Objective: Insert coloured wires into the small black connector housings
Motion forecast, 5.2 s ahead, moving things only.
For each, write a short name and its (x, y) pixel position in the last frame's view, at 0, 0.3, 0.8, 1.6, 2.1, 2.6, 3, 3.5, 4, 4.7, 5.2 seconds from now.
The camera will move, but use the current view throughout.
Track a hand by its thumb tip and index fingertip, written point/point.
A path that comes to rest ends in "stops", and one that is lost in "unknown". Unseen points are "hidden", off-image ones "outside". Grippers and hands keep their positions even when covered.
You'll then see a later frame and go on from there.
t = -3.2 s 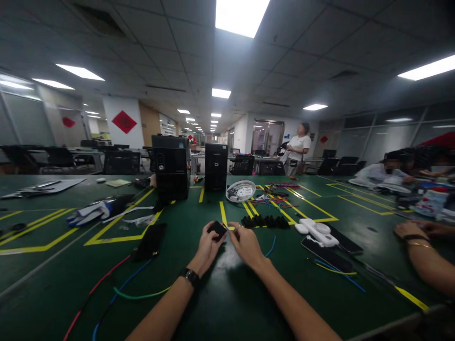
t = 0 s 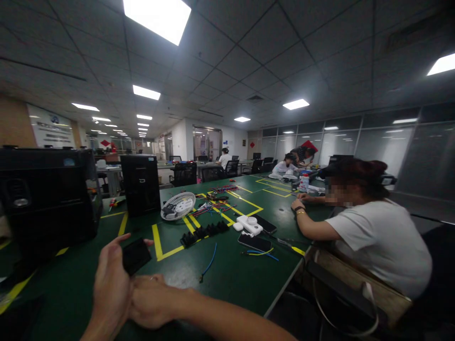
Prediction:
small black connector housing: (135, 256) (149, 255) (150, 260) (140, 263) stops
small black connector housing: (188, 240) (188, 240) (188, 240) (169, 265) (165, 266) (167, 264) (165, 265) (165, 264) (162, 270) (132, 264) (162, 256)
blue wire: (210, 262) (207, 269) (205, 269) (197, 251) (185, 265) (186, 266) (183, 270) (184, 274) (181, 274) hidden hidden
left hand: (116, 245)/(124, 237) (142, 241)/(149, 242) (156, 240)/(153, 237) (184, 267)/(166, 261) (175, 269)/(161, 256) (174, 267)/(165, 254) (175, 267)/(165, 253) (175, 267)/(165, 254) (154, 260)/(167, 255) (109, 253)/(120, 249) (149, 249)/(152, 251)
right hand: (124, 315)/(123, 306) (217, 263)/(202, 263) (212, 263)/(211, 266) (204, 253)/(201, 257) (188, 266)/(186, 271) (188, 269)/(185, 274) (186, 271)/(184, 276) (186, 276)/(183, 281) (184, 271)/(185, 281) (129, 294)/(127, 268) (163, 265)/(162, 249)

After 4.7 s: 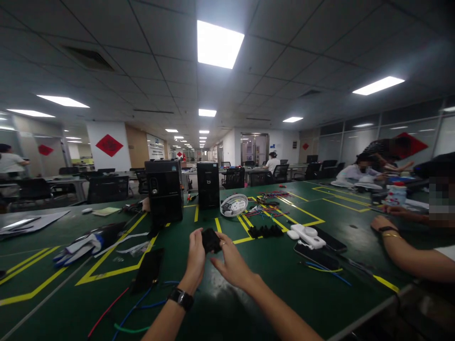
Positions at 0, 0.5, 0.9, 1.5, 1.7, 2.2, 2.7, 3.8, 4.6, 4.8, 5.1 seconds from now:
small black connector housing: (210, 241) (227, 242) (221, 243) stops
small black connector housing: (255, 232) (255, 232) (255, 232) (257, 231) (258, 230) (240, 250) (244, 260) (234, 250) (232, 246) (232, 245) (231, 254)
blue wire: (333, 273) (333, 273) (333, 273) (333, 273) (333, 273) (333, 273) (308, 261) (243, 252) (243, 255) (242, 255) (235, 263)
left hand: (200, 229)/(203, 228) (219, 234)/(219, 236) (213, 246)/(211, 240) (214, 246)/(213, 240) (213, 246)/(211, 240) (236, 241)/(241, 244) (241, 248)/(244, 245) (230, 244)/(231, 241) (241, 247)/(231, 237) (242, 247)/(233, 237) (227, 243)/(232, 245)
right hand: (211, 261)/(209, 243) (228, 250)/(226, 237) (224, 246)/(223, 239) (231, 234)/(233, 227) (243, 235)/(244, 229) (236, 265)/(236, 238) (311, 268)/(307, 265) (246, 252)/(244, 257) (245, 260)/(242, 255) (245, 260)/(241, 254) (240, 266)/(239, 268)

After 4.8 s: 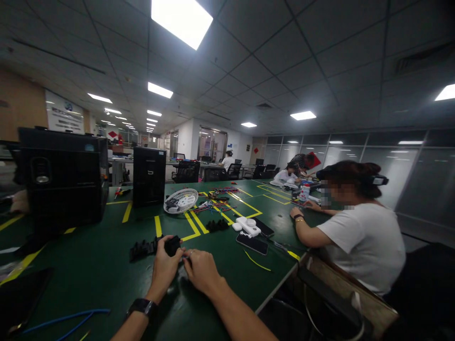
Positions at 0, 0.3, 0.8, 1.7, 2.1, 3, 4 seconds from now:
small black connector housing: (172, 245) (168, 256) (110, 225) (181, 243) (174, 237) (172, 241) (172, 241)
small black connector housing: (213, 225) (213, 225) (213, 225) (213, 225) (213, 225) (165, 268) (169, 258)
blue wire: (183, 255) (174, 265) (179, 273) (63, 329) stops
green-yellow wire: (256, 262) (256, 262) (256, 262) (256, 262) (256, 262) (256, 262) (180, 255)
left hand: (184, 246)/(175, 236) (164, 244)/(172, 245) (91, 211)/(109, 207) (181, 273)/(191, 266) (185, 274)/(196, 270) (164, 256)/(170, 254) (159, 252)/(169, 251)
right hand: (185, 260)/(182, 255) (179, 268)/(178, 270) (179, 277)/(176, 289) (179, 250)/(178, 235) (175, 241)/(175, 225) (208, 255)/(205, 244) (184, 257)/(180, 257)

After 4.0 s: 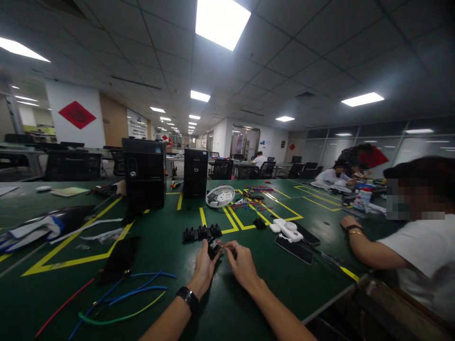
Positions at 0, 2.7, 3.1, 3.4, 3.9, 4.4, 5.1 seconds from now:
small black connector housing: (213, 247) (218, 241) (233, 239) (227, 232) (226, 228) stops
green-yellow wire: (224, 246) hidden (184, 267) stops
bunch of coloured wires: hidden hidden hidden hidden hidden (137, 288) (118, 322)
left hand: (207, 240)/(215, 241) (215, 227)/(217, 227) (198, 226)/(195, 218) (201, 234)/(198, 222) unknown
right hand: (228, 249)/(224, 248) (218, 251)/(219, 225) (232, 250)/(233, 234) (227, 240)/(228, 230) (236, 223)/(240, 215) (254, 227)/(253, 224) (226, 245)/(220, 238)

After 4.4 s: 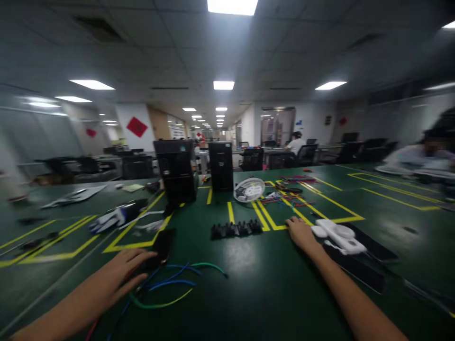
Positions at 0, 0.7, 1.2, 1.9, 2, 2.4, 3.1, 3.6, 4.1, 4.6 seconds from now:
small black connector housing: (290, 231) (290, 231) (290, 231) (290, 231) (290, 231) (277, 236) (208, 261) (216, 255) (213, 244) (215, 252)
bunch of coloured wires: (165, 286) (151, 314) (147, 303) (250, 310) (282, 299) (313, 299) (315, 281) (324, 279) stops
blue wire: hidden hidden hidden hidden hidden hidden hidden (299, 257) (228, 247) (226, 246)
left hand: (142, 279)/(155, 260) (111, 327)/(132, 310) outside/(135, 313) (156, 328)/(173, 304) (230, 281)/(237, 264) (300, 247)/(289, 236) (219, 277)/(215, 255) (219, 274)/(215, 254) (213, 258)/(205, 240) (213, 255)/(206, 238)
right hand: (288, 229)/(286, 225) (252, 250)/(246, 241) outside/(130, 307) (256, 328)/(240, 329) (297, 315)/(284, 318) (326, 308)/(314, 316) (305, 283)/(294, 270) (301, 257)/(295, 258) (228, 231)/(224, 229) (228, 247)/(225, 249)

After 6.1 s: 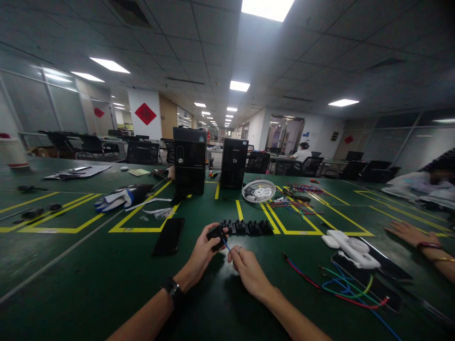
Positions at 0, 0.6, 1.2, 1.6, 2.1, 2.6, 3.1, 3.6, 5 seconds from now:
small black connector housing: (228, 226) (228, 226) (228, 226) (228, 226) (228, 226) (228, 226) (228, 226) (229, 226) (225, 236)
small black connector housing: (217, 237) (216, 239) (212, 238) (214, 244) (209, 236) (204, 230) (201, 225) stops
blue wire: (228, 246) (228, 248) (224, 250) (225, 244) (219, 259) hidden hidden hidden (81, 294)
left hand: (221, 236)/(218, 225) (221, 235)/(220, 227) (223, 236)/(218, 224) (214, 228)/(215, 223) unknown
right hand: (232, 250)/(229, 263) (233, 250)/(230, 263) (230, 254)/(222, 263) (233, 251)/(223, 258) (229, 259)/(224, 268) (204, 234)/(203, 222) (280, 250)/(275, 240) (290, 260)/(289, 257) (234, 237)/(238, 247)

